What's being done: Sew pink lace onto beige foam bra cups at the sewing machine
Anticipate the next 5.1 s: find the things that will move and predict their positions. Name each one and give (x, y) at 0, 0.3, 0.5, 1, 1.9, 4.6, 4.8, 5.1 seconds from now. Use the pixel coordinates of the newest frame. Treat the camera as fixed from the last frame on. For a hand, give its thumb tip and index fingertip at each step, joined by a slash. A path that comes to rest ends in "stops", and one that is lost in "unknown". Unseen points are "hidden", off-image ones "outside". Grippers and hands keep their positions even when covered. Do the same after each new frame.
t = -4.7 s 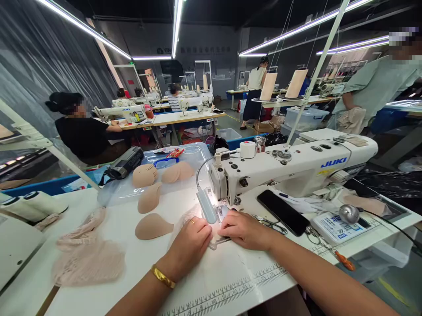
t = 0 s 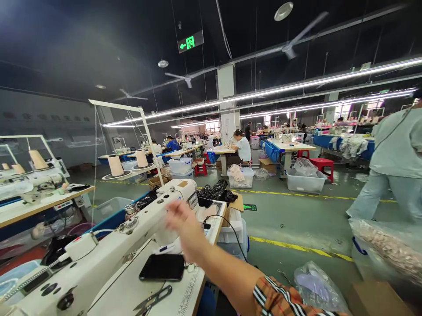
right hand: (133, 303)/(129, 285) outside outside outside outside outside outside outside

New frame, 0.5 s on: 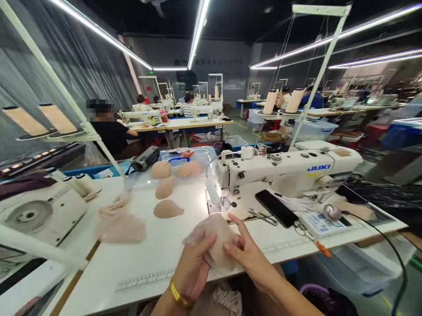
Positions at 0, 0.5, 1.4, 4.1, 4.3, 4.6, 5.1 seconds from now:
pink lace piece: (208, 237) (212, 234) (213, 243) (237, 231) (237, 228) stops
beige foam bra cup: (217, 239) (221, 235) (220, 244) (230, 220) stops
left hand: (217, 230)/(218, 219) (215, 223)/(218, 218) (213, 237)/(213, 224) (221, 240)/(229, 232) (219, 237)/(229, 232) stops
right hand: (229, 240)/(230, 215) (231, 231)/(232, 213) (237, 231)/(231, 222) (236, 211)/(227, 214) (237, 208)/(228, 211) stops

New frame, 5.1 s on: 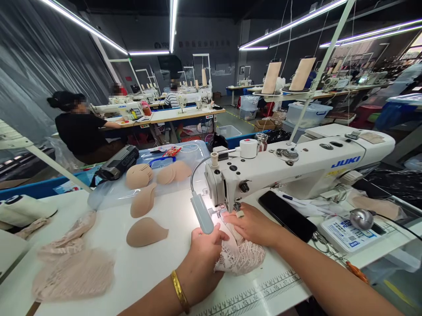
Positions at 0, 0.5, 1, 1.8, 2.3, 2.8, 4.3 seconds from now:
pink lace piece: (239, 252) (227, 241) (226, 240) (223, 229) (222, 231) (221, 233) (222, 225)
beige foam bra cup: (229, 239) (222, 233) (222, 232) (219, 224) (218, 231) (216, 239) (217, 228)
left hand: (215, 269)/(229, 259) (209, 247)/(217, 245) (203, 246)/(215, 241) (205, 238)/(217, 234) unknown
right hand: (236, 221)/(227, 222) (238, 223)/(229, 228) (239, 224)/(237, 231) (235, 216)/(233, 221) unknown

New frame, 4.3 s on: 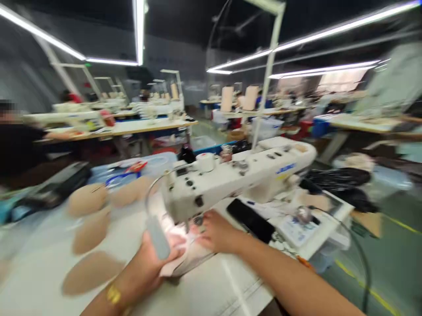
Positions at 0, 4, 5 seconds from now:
pink lace piece: (187, 251) (172, 244) (147, 240)
beige foam bra cup: (181, 255) (169, 247) (149, 237)
right hand: (193, 244)/(198, 240) (199, 247)/(192, 253) outside/(158, 309)

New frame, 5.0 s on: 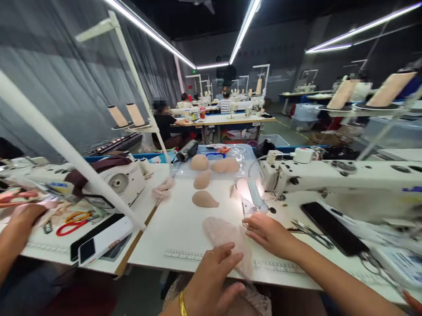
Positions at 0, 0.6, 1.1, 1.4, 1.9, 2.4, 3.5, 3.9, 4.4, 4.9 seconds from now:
pink lace piece: (228, 241) (250, 254) (240, 243) (241, 241) (241, 239) (242, 241) (262, 251) (229, 209) (227, 204) (229, 196)
beige foam bra cup: (202, 180) (202, 180) (202, 180) (203, 177) (203, 175) (203, 174) (235, 242) (232, 216) (235, 211) (237, 201)
left hand: (232, 277)/(234, 249) (241, 224)/(237, 225) (215, 209)/(214, 204) (207, 184)/(205, 176) (206, 186)/(208, 181) (209, 175)/(205, 174) (246, 229)/(239, 221) (231, 229)/(230, 227) (239, 211)/(235, 206) (243, 207)/(242, 213)
right hand: (249, 231)/(244, 226) (249, 231)/(251, 231) (248, 213)/(250, 219) (251, 211)/(250, 216) (249, 213)/(248, 214) (249, 214)/(248, 214) (254, 220)/(250, 212) (251, 227)/(245, 229) (256, 216)/(255, 223) (258, 214)/(257, 222)

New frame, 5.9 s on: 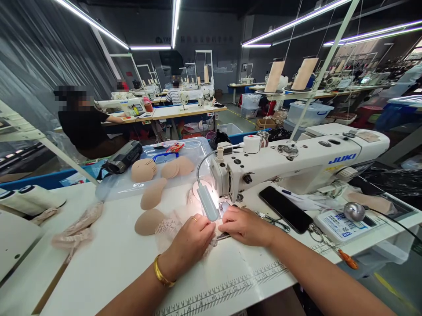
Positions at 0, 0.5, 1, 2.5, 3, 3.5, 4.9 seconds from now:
pink lace piece: (175, 228) (175, 229) (183, 214) (177, 260) (197, 285) (199, 283) (223, 274)
beige foam bra cup: (195, 218) (196, 217) (197, 211) (196, 268) (218, 284) (218, 285) (218, 235)
left hand: (208, 230)/(207, 240) (211, 230)/(212, 236) (217, 219)/(223, 220) unknown
right hand: (229, 226)/(225, 235) (226, 226)/(220, 230) (230, 219)/(228, 224) (197, 259)/(195, 234) (224, 287)/(227, 238) (223, 293)/(224, 244) (224, 220)/(228, 227)

